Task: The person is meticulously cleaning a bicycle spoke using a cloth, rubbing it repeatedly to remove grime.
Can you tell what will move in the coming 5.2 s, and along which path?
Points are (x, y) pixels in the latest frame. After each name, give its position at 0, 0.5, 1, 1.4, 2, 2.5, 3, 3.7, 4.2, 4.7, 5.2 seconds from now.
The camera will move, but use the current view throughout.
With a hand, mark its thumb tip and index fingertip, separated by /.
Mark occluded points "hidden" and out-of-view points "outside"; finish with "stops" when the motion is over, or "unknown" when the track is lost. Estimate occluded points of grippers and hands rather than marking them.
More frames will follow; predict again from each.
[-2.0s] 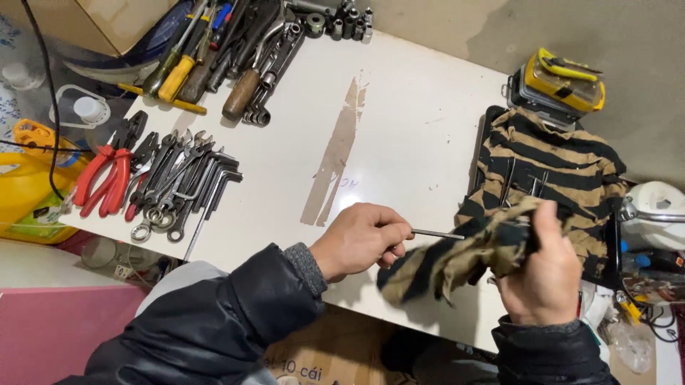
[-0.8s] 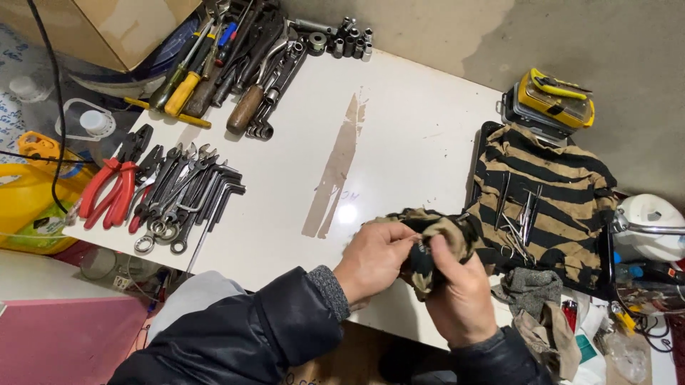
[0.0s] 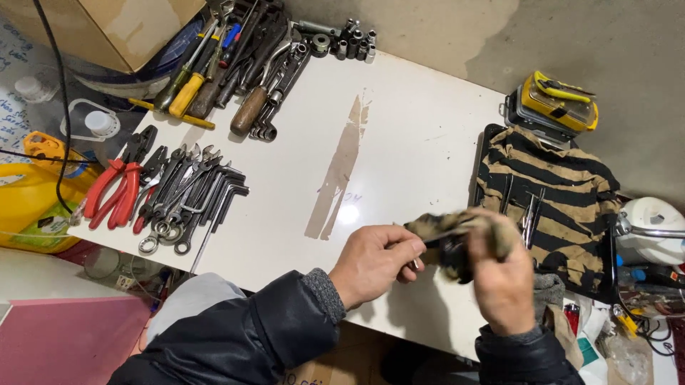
tan and black striped rag: (462, 237) (460, 268) (462, 280) (457, 283) (465, 270) (461, 275) (465, 275) (464, 260) (444, 251) (460, 258) (462, 291)
thin L-shaped metal hex key: (428, 244) (435, 249) (439, 241) (446, 248) (438, 242) (432, 255) (433, 262) (436, 244) (436, 248) (436, 251) (445, 261)
left hand: (421, 246)/(426, 253) (431, 255)/(434, 261) (406, 243)/(420, 251) (433, 255)/(443, 261) (417, 245)/(416, 257) (418, 256)/(418, 277) (424, 267)/(429, 278) (423, 253)/(429, 265) (433, 254)/(431, 268) (428, 255)/(433, 262) (432, 270)/(437, 275)
right hand: (476, 229)/(461, 217) (469, 236)/(462, 238) (485, 232)/(458, 231) (480, 248)/(456, 239) (475, 266)/(476, 238) (454, 254)/(475, 276) (460, 263)/(450, 265) (489, 226)/(464, 224) (452, 236)/(425, 230) (480, 238)/(459, 237) (481, 241)/(460, 249)

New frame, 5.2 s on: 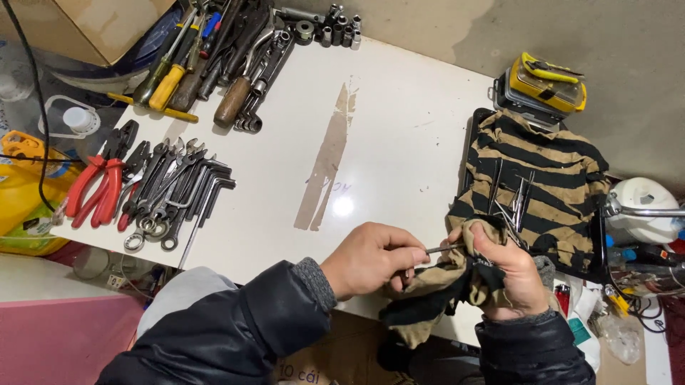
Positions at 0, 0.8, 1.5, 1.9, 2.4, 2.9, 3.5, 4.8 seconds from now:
tan and black striped rag: (455, 278) (440, 281) (455, 234) (448, 260) (468, 240) (443, 265) (432, 276) (451, 243)
thin L-shaped metal hex key: (437, 249) (420, 247) (414, 218) (423, 240) (422, 242) (425, 245) (434, 244) (426, 243)
left hand: (424, 258)/(429, 263) (412, 240)/(414, 246) (411, 234)/(418, 241) (420, 250)/(408, 271) (426, 252)/(424, 269) (424, 259)/(427, 238) (418, 259)/(438, 237) (418, 256)/(421, 262)
right hand: (472, 228)/(451, 236) (435, 254)/(441, 266) (507, 205)/(448, 206) (457, 242)/(444, 231) (507, 214)/(486, 201) (449, 225)/(432, 230) (446, 224)/(428, 217) (458, 236)/(461, 214)

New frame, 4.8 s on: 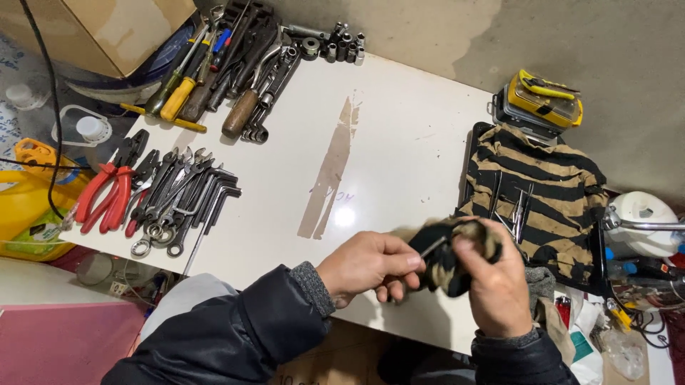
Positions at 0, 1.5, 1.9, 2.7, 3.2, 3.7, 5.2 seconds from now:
tan and black striped rag: (452, 251) (437, 250) (435, 248) (434, 248) (442, 244) (433, 247) (446, 246)
thin L-shaped metal hex key: (428, 250) (432, 241) (430, 241) (436, 232) (410, 203) (405, 196) hidden
left hand: (420, 263)/(423, 269) (425, 251)/(426, 264) (426, 249)/(419, 254) (425, 247)/(430, 250) (403, 217)/(415, 222) (396, 209)/(405, 208) (425, 239)/(429, 235)
right hand: (459, 244)/(462, 223) (457, 229)/(443, 219) (443, 231)/(438, 225) (444, 234)/(432, 223) (479, 229)/(439, 210) (474, 241)/(468, 224) (478, 240)/(471, 232)

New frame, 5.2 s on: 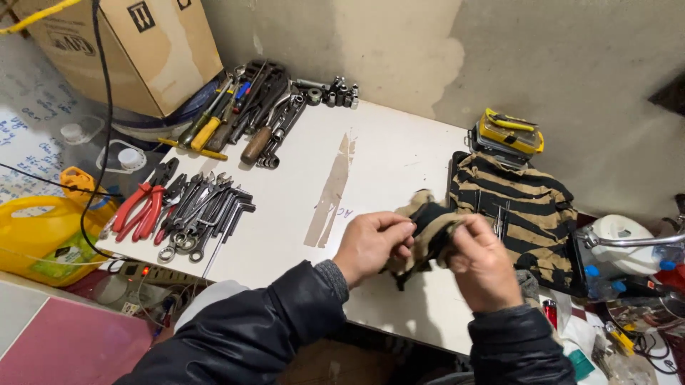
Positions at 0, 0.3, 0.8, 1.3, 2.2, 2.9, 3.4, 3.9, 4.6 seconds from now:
tan and black striped rag: (430, 233) (409, 240) (409, 249) (406, 259) (403, 230) (403, 234) (396, 236) (403, 233) (424, 218)
thin L-shaped metal hex key: hidden (432, 233) (428, 235) (424, 238) (410, 213) (417, 214) (415, 212) (416, 210) (422, 222)
left hand: (413, 227)/(416, 226) (412, 242)/(421, 247) (405, 249)/(410, 255) (406, 253)/(416, 251) (394, 230)/(400, 235) (400, 225)/(405, 227) (396, 229)/(403, 234) (403, 225)/(402, 219) (416, 226)/(423, 231)
right hand: (455, 226)/(449, 220) (424, 232)/(420, 224) (429, 226)/(416, 230) (418, 236)/(412, 232) (408, 213)/(393, 201) (410, 212)/(394, 201) (406, 216)/(395, 203) (408, 199)/(404, 201) (440, 196)/(429, 195)

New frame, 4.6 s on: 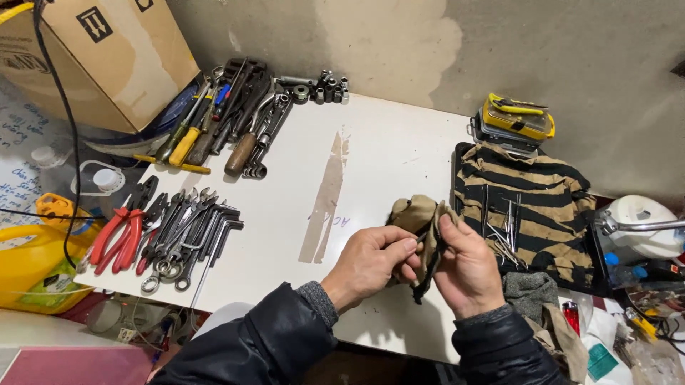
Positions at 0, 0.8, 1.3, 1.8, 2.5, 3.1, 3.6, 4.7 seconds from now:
tan and black striped rag: (424, 235) (415, 245) (415, 249) (416, 249) (410, 252) (425, 243) stops
left hand: (416, 243)/(424, 247) (409, 239)/(411, 253) (408, 244)/(408, 261) (409, 242)/(411, 254) (407, 241)/(404, 246) (408, 247)/(414, 263) (413, 251)/(411, 257) (413, 252)/(414, 262)
right hand: (440, 210)/(428, 209) (421, 233)/(407, 219) (422, 229)/(404, 218) (426, 224)/(411, 219) (416, 227)/(414, 222) (434, 222)/(430, 215) (432, 221)/(428, 223) (432, 225)/(428, 222)

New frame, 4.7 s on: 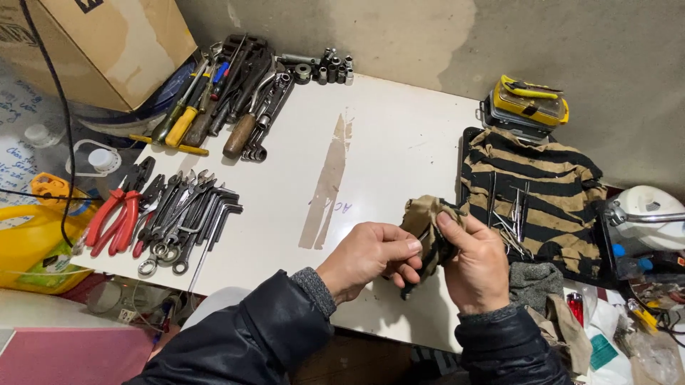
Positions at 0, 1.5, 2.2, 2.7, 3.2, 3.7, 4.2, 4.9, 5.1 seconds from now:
tan and black striped rag: (431, 233) (418, 257) (415, 250) (413, 252) (427, 234) (422, 250) (410, 263) (419, 280) (421, 273)
thin L-shaped metal hex key: hidden (403, 219) (403, 250) (400, 254) (395, 244) (390, 243) (404, 244) (415, 244) (409, 229)
left hand: (420, 243)/(420, 252) (406, 237)/(403, 237) (413, 244)/(412, 244) (409, 246)/(409, 252) (404, 241)/(404, 243) (399, 238)/(399, 244) (406, 249)/(406, 255) (413, 250)/(419, 250) (408, 239)/(411, 238)
right hand: (440, 215)/(437, 212) (440, 225)/(431, 213) (425, 232)/(422, 235) (423, 239)/(420, 232) (441, 225)/(433, 218) (441, 240)/(435, 233) (425, 242)/(415, 236) (430, 241)/(422, 230) (449, 229)/(440, 219)

